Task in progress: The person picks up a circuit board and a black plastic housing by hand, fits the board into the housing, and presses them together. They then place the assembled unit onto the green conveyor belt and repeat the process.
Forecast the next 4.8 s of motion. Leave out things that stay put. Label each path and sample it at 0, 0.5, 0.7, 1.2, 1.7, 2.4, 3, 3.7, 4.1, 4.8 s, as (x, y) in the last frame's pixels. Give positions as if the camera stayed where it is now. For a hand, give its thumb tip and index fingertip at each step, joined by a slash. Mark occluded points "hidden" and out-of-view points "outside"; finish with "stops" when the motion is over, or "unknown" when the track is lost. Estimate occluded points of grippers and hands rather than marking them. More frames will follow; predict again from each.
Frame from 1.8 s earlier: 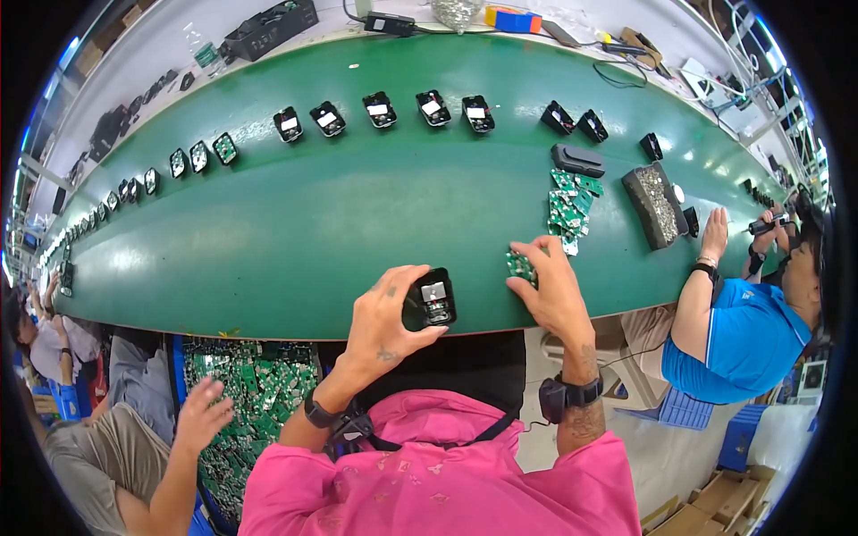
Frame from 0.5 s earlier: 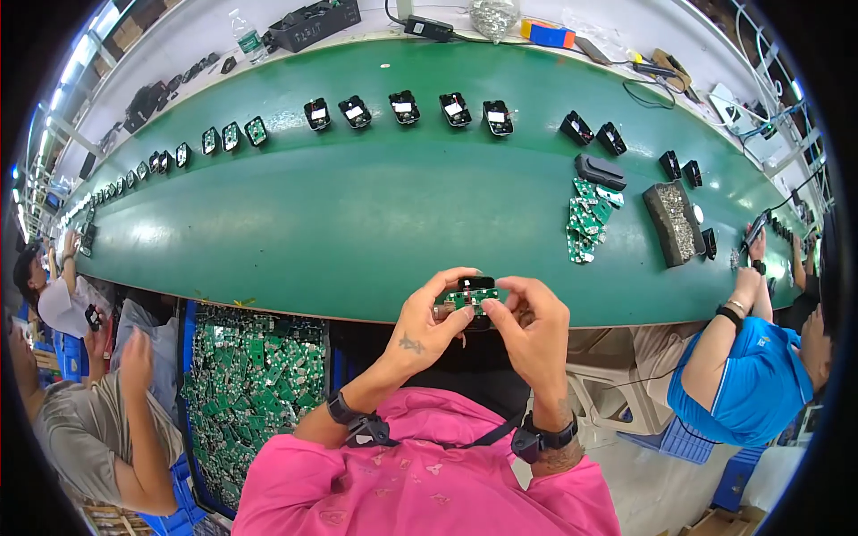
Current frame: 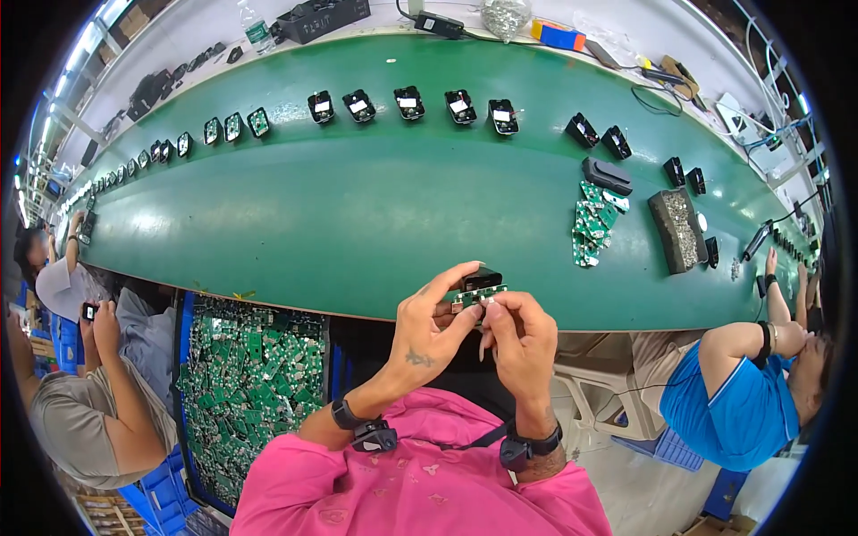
black plastic housing: (480, 285) (488, 276) (489, 273) (497, 277) (496, 280) (504, 276) (507, 281) (479, 266) (345, 181) (291, 117)
green circuit board: (477, 296) (487, 291) (488, 290) (500, 294) (494, 291) (502, 305) (504, 285) (480, 268) (345, 180) (291, 116)
left hand: (477, 309)/(477, 265) (477, 310)/(482, 256) (478, 310)/(485, 256) (479, 314)/(496, 269) (495, 317)/(490, 259) (495, 305)/(504, 262) (485, 302)/(493, 263) (473, 279)/(477, 249) (347, 190)/(349, 173) (309, 132)/(300, 103)
right hand: (488, 309)/(485, 306) (499, 309)/(501, 308) (500, 309)/(502, 307) (504, 309)/(506, 309) (513, 299)/(514, 304) (509, 303)/(520, 318) (507, 287)/(519, 301) (491, 268)/(490, 248) (424, 250)/(435, 225) (502, 246)/(506, 246)

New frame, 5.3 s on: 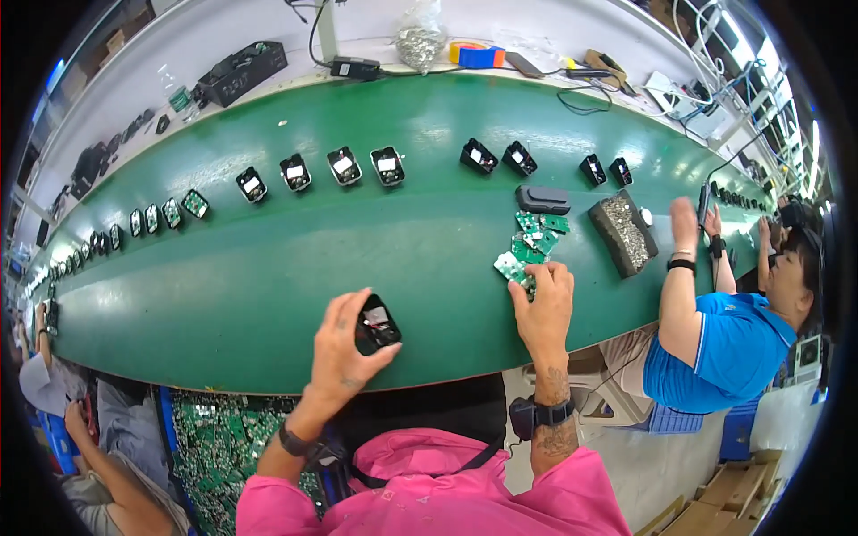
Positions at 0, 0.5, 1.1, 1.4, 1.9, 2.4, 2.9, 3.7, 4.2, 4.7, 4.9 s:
black plastic housing: (377, 324) (414, 333) (419, 336) (421, 334) (427, 331) (425, 328) (430, 326) (434, 332) (437, 334) (420, 339) (415, 341)
green circuit board: (511, 268) (472, 307) (466, 347) (430, 326) (429, 331) (427, 331) (424, 337) (442, 342) (449, 343) (443, 340) (440, 339)
left hand: (391, 344)/(367, 289) (427, 350)/(402, 305) (436, 353)/(407, 302) (436, 351)/(409, 302) (436, 353)/(425, 312) (425, 344)/(418, 302) (430, 347)/(419, 303) (430, 358)/(427, 311) (431, 360)/(432, 316) (425, 361)/(432, 319) (418, 360)/(422, 319)
right hand: (517, 283)/(533, 269) (476, 322)/(486, 295) (475, 336)/(486, 330) (443, 319)/(454, 318) (437, 330)/(449, 320) (440, 331)/(450, 321) (436, 343)/(426, 337) (455, 351)/(459, 350) (456, 355)/(463, 356) (443, 358)/(446, 359) (439, 356)/(442, 354)

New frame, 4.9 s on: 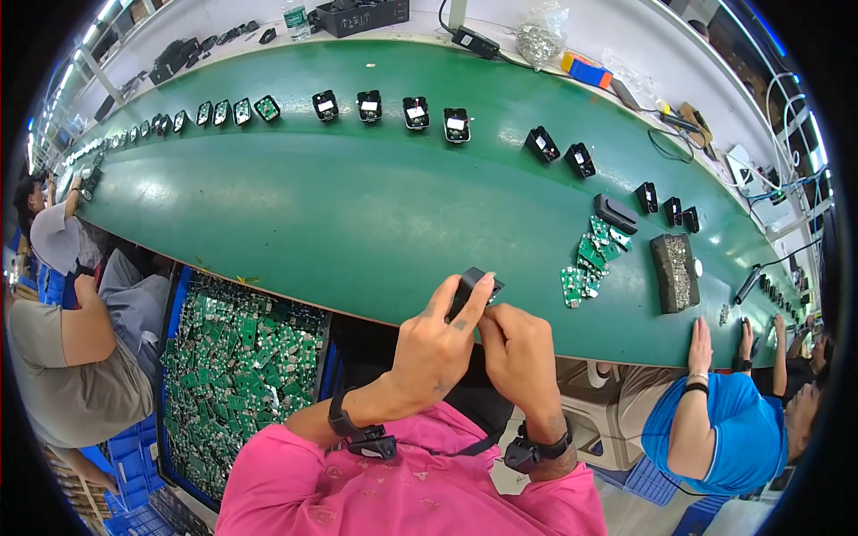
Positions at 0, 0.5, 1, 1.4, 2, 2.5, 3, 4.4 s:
black plastic housing: (476, 289) (448, 320) (466, 340) (459, 323) (467, 308) (453, 288) (368, 227) hidden
green circuit board: (491, 303) (446, 335) (467, 357) (467, 340) (465, 311) (451, 289) (366, 226) hidden
black plastic housing: (326, 106) (326, 106) (326, 106) (326, 106) (326, 106) (326, 106) (326, 106) (300, 103)
green circuit board: (571, 287) (571, 287) (571, 287) (571, 287) (571, 287) (571, 287) (571, 287) (535, 296)
left hand: (460, 317)/(483, 275) (466, 332)/(478, 278) (477, 335)/(491, 285) (460, 319)/(472, 272) (462, 313)/(471, 279) (456, 299)/(464, 275) (386, 242)/(397, 214) (304, 122)/(295, 99)
right hand: (484, 319)/(486, 319) (482, 324)/(490, 329) (497, 315)/(496, 331) (491, 316)/(499, 328) (481, 301)/(493, 315) (475, 291)/(482, 272) (419, 257)/(428, 230) (535, 311)/(550, 313)

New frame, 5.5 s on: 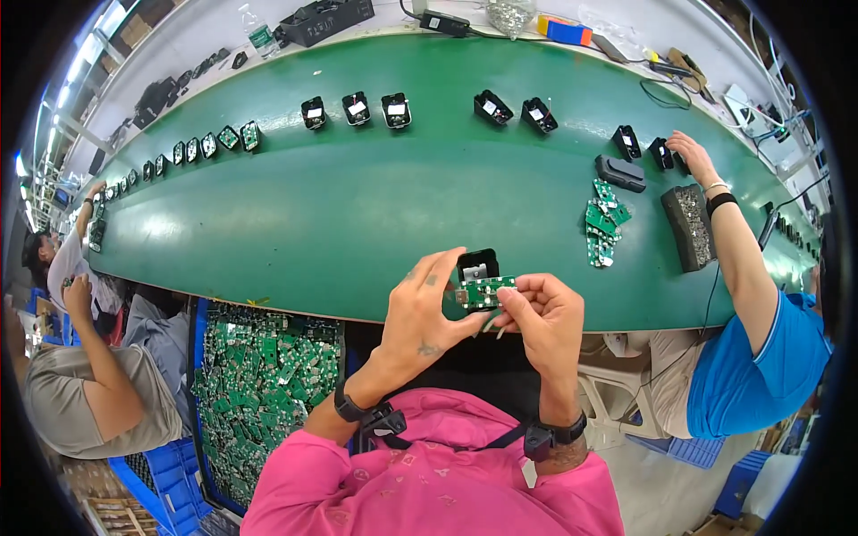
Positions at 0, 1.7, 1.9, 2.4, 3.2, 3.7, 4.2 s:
black plastic housing: (479, 272) (502, 281) (505, 279) (509, 278) (496, 281) (512, 289) (515, 290)
green circuit board: (485, 292) (501, 309) (502, 306) (514, 302) (496, 307) (502, 319) (514, 294)
left hand: (479, 309)/(461, 249) (483, 313)/(493, 252) (485, 314)/(504, 255) (490, 316)/(515, 256) (502, 314)/(502, 252) (494, 307)/(515, 265) (495, 304)/(501, 267)
right hand: (504, 290)/(510, 287) (513, 316)/(514, 316) (515, 317)/(516, 316) (516, 316)/(518, 316) (519, 308)/(525, 312) (521, 302)/(528, 316) (522, 283)/(536, 299)

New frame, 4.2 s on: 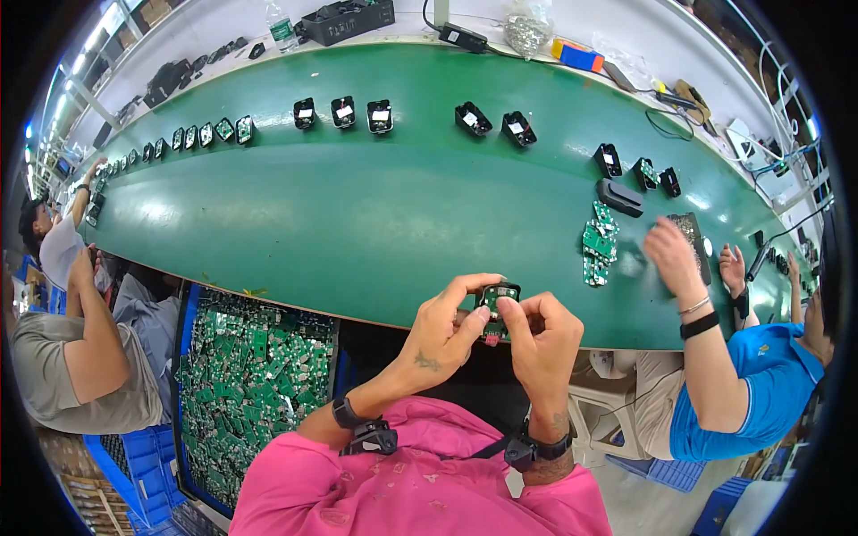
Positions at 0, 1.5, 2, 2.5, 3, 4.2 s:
black plastic housing: (497, 307) (432, 114) stops
green circuit board: (496, 311) (432, 113) stops
black plastic housing: (379, 117) (379, 117) (424, 193) (477, 273) (510, 313) (515, 306)
green circuit board: hidden hidden hidden (608, 261) (543, 275) (536, 320)
left hand: (479, 317)/(489, 282) (395, 123)/(386, 83) (427, 217)/(415, 167) (480, 299)/(468, 243) (506, 348)/(511, 284) (509, 348)/(516, 276)
right hand: (507, 299)/(520, 316) (489, 268)/(491, 266) (597, 273)/(608, 275) (605, 261)/(626, 257) (550, 296)/(556, 277) (564, 317)/(561, 334)

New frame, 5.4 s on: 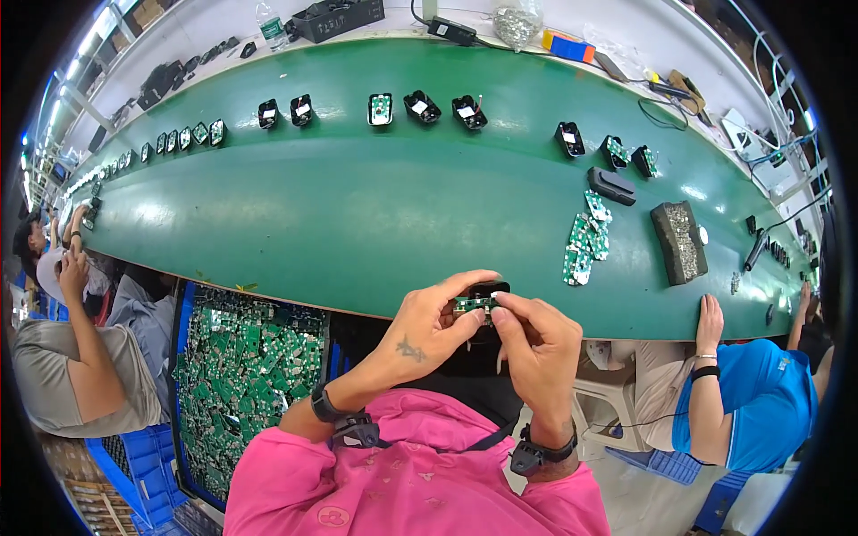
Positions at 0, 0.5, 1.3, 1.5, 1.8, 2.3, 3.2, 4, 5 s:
black plastic housing: (485, 297) (486, 295) (494, 283) (498, 282) (499, 282) (488, 284) (487, 305) (486, 290) (326, 119)
green circuit board: (476, 304) (478, 309) (492, 302) (496, 303) (500, 303) (487, 292) (484, 320) (485, 292) (327, 118)
left hand: (480, 314)/(491, 279) (475, 321)/(485, 269) (482, 313)/(492, 245) (482, 314)/(498, 248) (485, 316)/(505, 251) (482, 304)/(493, 251) (483, 315)/(499, 275) (472, 289)/(482, 260) (314, 115)/(318, 109)
right hand: (501, 313)/(500, 302) (487, 314)/(485, 308) (511, 320)/(512, 315) (512, 319)/(512, 315) (511, 318)/(512, 316) (504, 298)/(512, 292) (491, 315)/(502, 335) (495, 287)/(505, 292) (427, 258)/(435, 247)

